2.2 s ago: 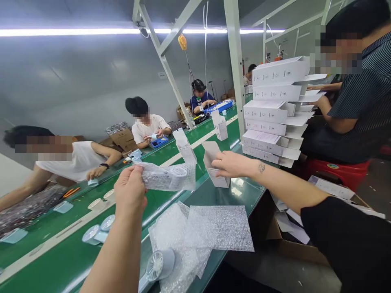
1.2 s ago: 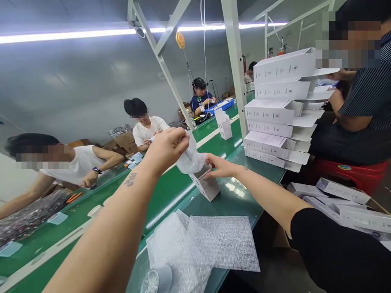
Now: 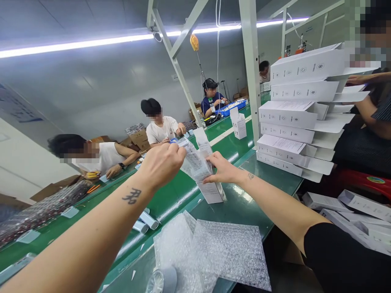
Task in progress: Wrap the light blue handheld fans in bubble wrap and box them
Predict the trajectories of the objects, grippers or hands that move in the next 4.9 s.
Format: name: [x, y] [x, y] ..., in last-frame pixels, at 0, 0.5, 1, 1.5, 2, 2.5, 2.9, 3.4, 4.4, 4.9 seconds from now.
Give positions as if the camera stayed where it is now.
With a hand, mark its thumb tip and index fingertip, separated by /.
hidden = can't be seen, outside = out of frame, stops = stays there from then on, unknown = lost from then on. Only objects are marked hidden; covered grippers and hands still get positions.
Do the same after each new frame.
light blue fan in bubble wrap: [194, 160] [196, 156] [189, 158] [189, 143] [199, 161] [198, 165] [208, 173] [194, 156] hidden hidden
white product box: [211, 188] [211, 187] [209, 191] [210, 181] [212, 186] [209, 184] [210, 186] [203, 168] [202, 153] [202, 153]
light blue handheld fan: [148, 220] [148, 220] [148, 220] [148, 220] [148, 220] [148, 220] [148, 220] [148, 220] [87, 243] outside
light blue handheld fan: [139, 226] [139, 226] [139, 226] [139, 226] [139, 226] [139, 226] [139, 226] [139, 226] [112, 227] outside
bubble wrap bag: [232, 253] [232, 253] [232, 253] [232, 253] [232, 253] [232, 253] [232, 253] [232, 253] [238, 257] [191, 246]
left hand: [174, 154]/[177, 159] [184, 139]/[189, 139] [193, 131]/[184, 127] [180, 141]/[179, 136] [186, 157]/[189, 149] [189, 162]/[189, 154] [208, 178]/[203, 181] [163, 179]/[164, 173] [143, 218]/[150, 210] outside
right hand: [204, 184]/[203, 163] [204, 185]/[203, 160] [200, 174]/[202, 170] [209, 181]/[203, 159] [208, 182]/[209, 165] [206, 177]/[205, 164] [207, 186]/[204, 161] [198, 175]/[198, 146] [231, 249]/[229, 230] [191, 227]/[191, 215]

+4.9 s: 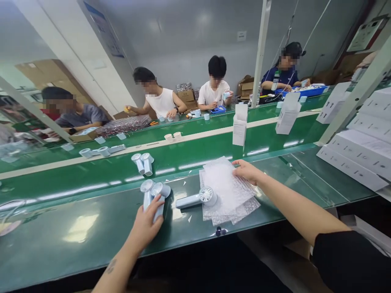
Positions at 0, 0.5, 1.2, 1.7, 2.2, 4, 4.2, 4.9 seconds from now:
light blue handheld fan: [159, 199] [167, 179] [283, 213] [268, 201] [279, 200] [309, 132] [318, 130] [305, 138]
bubble wrap bag: [227, 186] [223, 184] [226, 181] [230, 177] [247, 158] [255, 143] [256, 143] [255, 148]
white product box: hidden hidden hidden hidden [367, 162] [381, 148] [369, 141] [266, 166]
left hand: [161, 216]/[166, 207] [165, 189]/[163, 188] [233, 197]/[232, 198] [235, 181]/[235, 184] [240, 187]/[246, 188] [257, 138]/[246, 136] [255, 134]/[243, 132] [245, 140]/[253, 142]
right hand: [232, 174]/[232, 167] [226, 178]/[223, 182] [279, 203]/[266, 201] [259, 194]/[251, 193] [267, 188]/[263, 183] outside [365, 154]/[363, 156] [256, 167]/[256, 151]

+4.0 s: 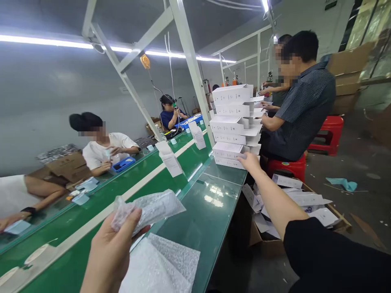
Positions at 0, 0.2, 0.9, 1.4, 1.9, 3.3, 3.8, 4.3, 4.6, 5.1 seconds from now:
light blue handheld fan: [148, 210] [145, 213] [154, 212] [164, 202] [107, 208] hidden hidden hidden hidden hidden
bubble wrap bag: [153, 208] [150, 211] [154, 215] [164, 201] [107, 208] hidden hidden hidden hidden hidden
white product box: [229, 155] [220, 157] [171, 229] [166, 222] [108, 221] stops
light blue handheld fan: outside outside outside outside outside [170, 275] [176, 273] [186, 290] [180, 274] [184, 264]
bubble wrap bag: [150, 269] [150, 269] [150, 269] [150, 269] [150, 269] outside outside outside outside [115, 288]
left hand: [144, 209]/[139, 207] [134, 211]/[128, 209] [132, 221]/[147, 211] [150, 221]/[147, 222] outside [157, 283]/[162, 277] [143, 271]/[147, 268] [157, 252]/[163, 247] [152, 253]/[157, 250] [154, 284]/[163, 259]
right hand: [235, 154]/[240, 153] [226, 161]/[228, 162] [173, 226]/[165, 209] [167, 214]/[161, 190] [111, 221]/[110, 200] [175, 278]/[169, 254] [170, 269]/[166, 264] [176, 291]/[174, 243] [182, 272]/[169, 247] [180, 264]/[176, 247]

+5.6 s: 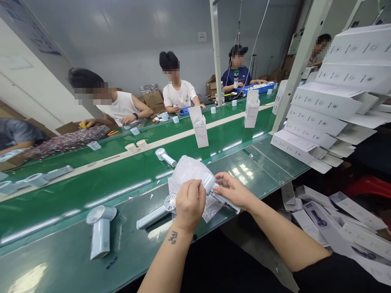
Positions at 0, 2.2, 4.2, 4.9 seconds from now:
light blue handheld fan: [220, 194] [201, 143] [215, 131] [224, 144]
bubble wrap bag: [189, 175] [202, 146] [208, 134] [216, 148]
light blue handheld fan: [166, 157] [166, 157] [166, 157] [185, 147]
left hand: [200, 186]/[203, 182] [189, 133]/[187, 133] [196, 119]/[196, 116] [218, 144]/[223, 142]
right hand: [214, 189]/[214, 180] [202, 128]/[204, 127] [236, 155]/[234, 154] [224, 163]/[224, 146]

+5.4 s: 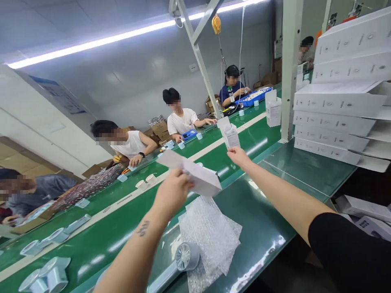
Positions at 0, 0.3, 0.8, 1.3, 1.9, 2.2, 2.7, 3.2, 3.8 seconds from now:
white product box: [199, 177] [160, 181] [173, 201] stops
light blue handheld fan: [201, 169] [201, 167] [233, 180] [249, 285] [258, 263] [258, 262] [261, 263] [257, 254] [242, 236]
bubble wrap bag: [209, 234] [209, 234] [209, 221] [207, 222] [223, 216] [217, 216] [219, 219] [210, 227] [213, 199]
left hand: [191, 182]/[189, 185] [161, 183]/[161, 185] [220, 255]/[219, 249] [222, 252]/[224, 255] [224, 248]/[228, 241] [232, 253]/[236, 248] [244, 239]/[247, 241] [242, 224]/[245, 227] [226, 223]/[228, 219]
right hand: [221, 159]/[220, 154] [200, 169]/[202, 165] [233, 174]/[231, 173] [253, 268]/[233, 250] [248, 243]/[244, 228] [250, 244]/[242, 220] [250, 238]/[244, 210] [247, 251]/[243, 210] [244, 224]/[238, 218]

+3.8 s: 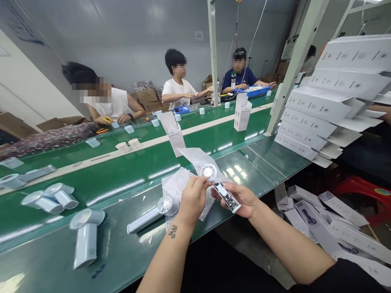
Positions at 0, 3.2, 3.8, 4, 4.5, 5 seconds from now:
light blue handheld fan: [221, 189] [196, 143] [198, 135] [205, 136] [214, 153] [170, 125]
bubble wrap bag: [200, 164] [192, 139] [195, 133] [203, 134] [214, 153] [170, 125]
white product box: hidden [212, 179] [215, 169] [214, 167] [212, 164] [170, 138]
light blue handheld fan: hidden hidden [138, 171] [138, 171] [138, 171] [105, 175]
left hand: [207, 184]/[209, 181] [170, 132]/[160, 120] [177, 119]/[171, 114] [186, 115]/[193, 118] [214, 164]/[212, 159] [113, 172]/[111, 177]
right hand: [222, 185]/[217, 183] [221, 173]/[220, 175] [218, 168]/[217, 153] [217, 168]/[217, 152] [216, 173]/[215, 148] [172, 142]/[173, 124]

